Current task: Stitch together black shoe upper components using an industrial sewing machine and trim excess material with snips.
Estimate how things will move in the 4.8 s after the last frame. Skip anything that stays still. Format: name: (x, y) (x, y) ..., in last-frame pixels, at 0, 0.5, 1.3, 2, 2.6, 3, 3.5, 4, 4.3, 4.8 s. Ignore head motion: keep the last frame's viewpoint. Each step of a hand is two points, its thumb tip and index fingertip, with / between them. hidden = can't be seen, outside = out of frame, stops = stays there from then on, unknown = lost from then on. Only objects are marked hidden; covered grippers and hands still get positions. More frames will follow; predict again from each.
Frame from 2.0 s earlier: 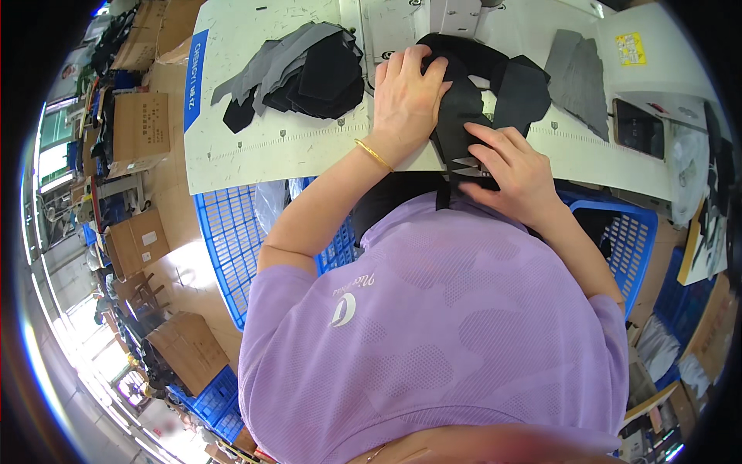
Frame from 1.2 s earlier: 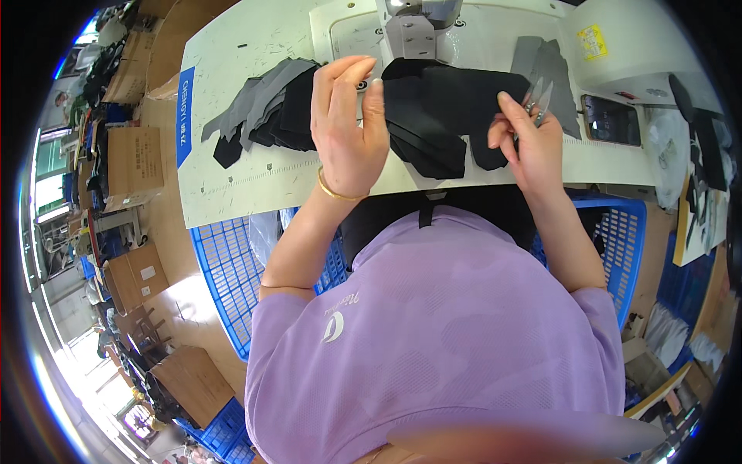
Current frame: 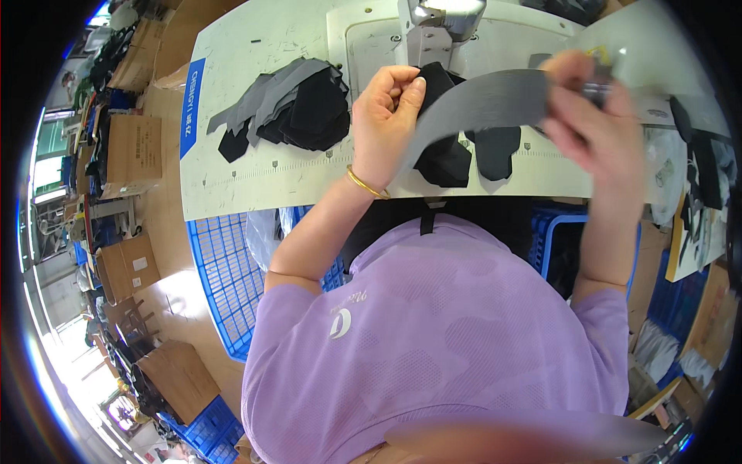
metal thread snips: (596, 88) (496, 86) (501, 115) (502, 110) (506, 103) (490, 68) (484, 30) (474, 25) stops
black shoe upper panel: (438, 99) (438, 130) (441, 129) (440, 127) (432, 122) (411, 97) (396, 59) (386, 54) (381, 59) (383, 45)
gray fabric strip: (475, 102) (388, 91) (389, 89) (389, 89) (381, 84) (360, 32) outside outside outside outside
left hand: (422, 84)/(420, 77) (427, 93)/(440, 92) (423, 78)/(431, 91) (420, 78)/(430, 82) (419, 73)/(423, 73) (413, 33)/(414, 44) outside/(406, 5) outside (406, 9)/(412, 6) outside
right hand: (567, 104)/(549, 104) (458, 91)/(468, 98) (462, 107)/(457, 107) (463, 101)/(461, 109) (469, 94)/(459, 100) (449, 63)/(442, 76) (443, 26)/(431, 37) (435, 27)/(428, 42) (439, 26)/(433, 52) (440, 28)/(425, 40)

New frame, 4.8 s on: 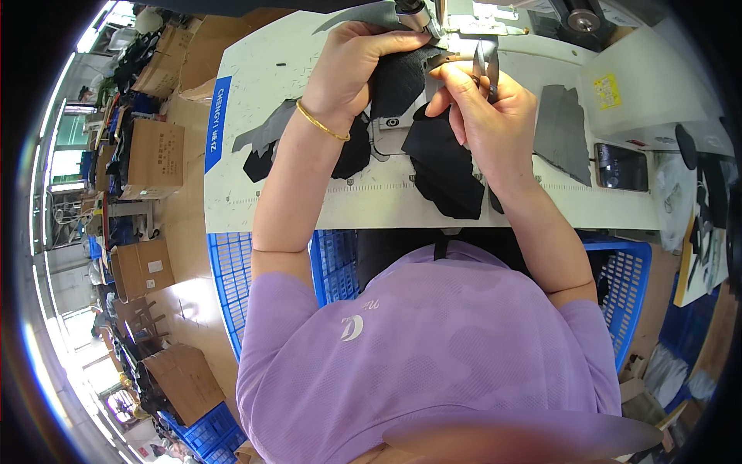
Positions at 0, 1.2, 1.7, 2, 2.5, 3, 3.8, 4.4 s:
metal thread snips: (486, 70) (423, 131) (437, 148) (433, 147) (397, 117) (524, 66) (547, 112) (535, 132)
black shoe upper panel: (399, 84) (371, 65) (393, 65) (374, 93) (379, 152) (348, 124) stops
gray fabric strip: (373, 15) (360, 5) (359, 7) (323, 45) (323, 121) (313, 111) stops
gray fabric strip: hidden (509, 102) (509, 102) (509, 102) (509, 102) (509, 102) (516, 132) (482, 167)
left hand: (412, 38)/(419, 29) (385, 28)/(390, 21) (367, 16)/(373, 17) (366, 51)/(366, 43) (373, 119)/(366, 124) (373, 135)/(367, 131) (424, 149)/(420, 125) (437, 155)/(413, 133)
right hand: (450, 71)/(437, 82) (406, 135)/(402, 148) (418, 160)/(414, 172) (434, 158)/(441, 150) (399, 129)/(425, 130) (510, 61)/(522, 64) (517, 108)/(515, 107) (514, 135)/(511, 128)

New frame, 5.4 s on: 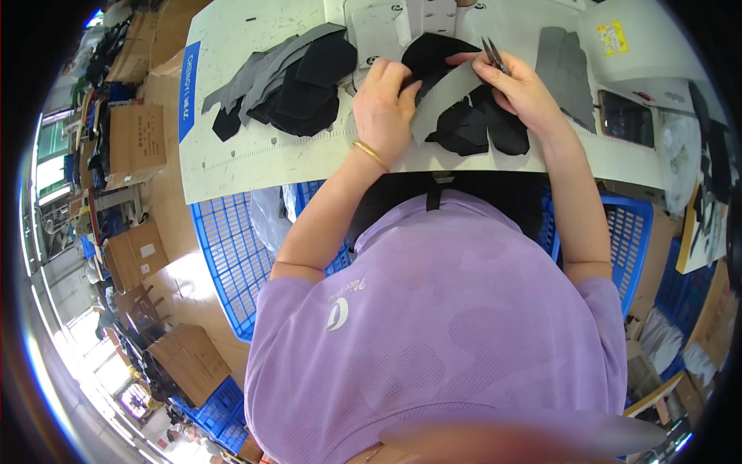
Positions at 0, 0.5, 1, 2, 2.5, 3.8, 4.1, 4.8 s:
metal thread snips: (495, 58) (526, 56) (526, 79) (512, 119) (507, 61) (498, 65) (487, 58) (511, 76)
black shoe upper panel: (422, 79) (356, 52) (362, 19) (405, 106) (443, 105) (439, 113) (438, 111) (437, 107)
gray fabric strip: (445, 95) (449, 91) (457, 100) (449, 125) (403, 113) (360, 69) (357, 79) (361, 65)
left hand: (418, 85)/(405, 79) (349, 40)/(324, 34) (353, 30)/(333, 28) (420, 66)/(419, 65) (435, 78)/(434, 55) (418, 56)/(418, 53) (419, 56)/(414, 46) (428, 50)/(412, 45)
right hand: (474, 68)/(469, 80) (499, 56)/(489, 55) (491, 107)/(487, 105) (487, 119)/(491, 108) (458, 59)/(459, 58) (447, 67)/(459, 68) (443, 69)/(456, 69) (456, 70)/(471, 77)

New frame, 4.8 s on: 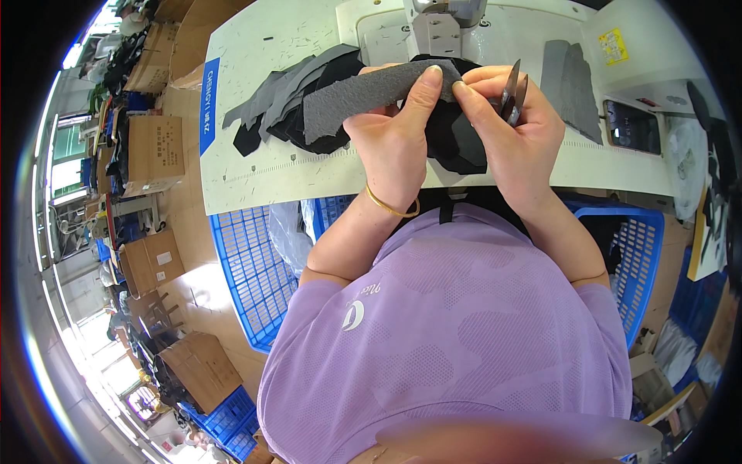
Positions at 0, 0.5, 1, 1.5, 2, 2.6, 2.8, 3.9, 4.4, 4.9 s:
metal thread snips: (512, 95) (517, 97) (513, 97) (499, 106) (490, 91) (493, 83) (486, 66) (474, 8) (484, 8) (478, 8)
black shoe upper panel: (443, 128) (443, 125) (443, 124) (442, 120) (431, 119) (428, 111) (420, 99) (399, 51) (393, 52) (388, 48)
gray fabric strip: (373, 89) (376, 82) (376, 86) (374, 81) (370, 71) (373, 58) (362, 42) outside outside outside
left hand: (434, 73)/(420, 69) (438, 71)/(432, 62) (439, 71)/(436, 65) (431, 61)/(424, 54) (425, 56)/(423, 54) (426, 49)/(422, 42) (420, 35)/(415, 38) outside outside (406, 0)/outside
right hand: (461, 91)/(475, 97) (463, 92)/(478, 99) (462, 92)/(476, 97) (464, 98)/(462, 89) (460, 90)/(451, 97) (461, 80)/(450, 86) (456, 64)/(443, 75) (447, 10)/(435, 35) (457, 13)/(435, 34) (444, 9)/(430, 36)

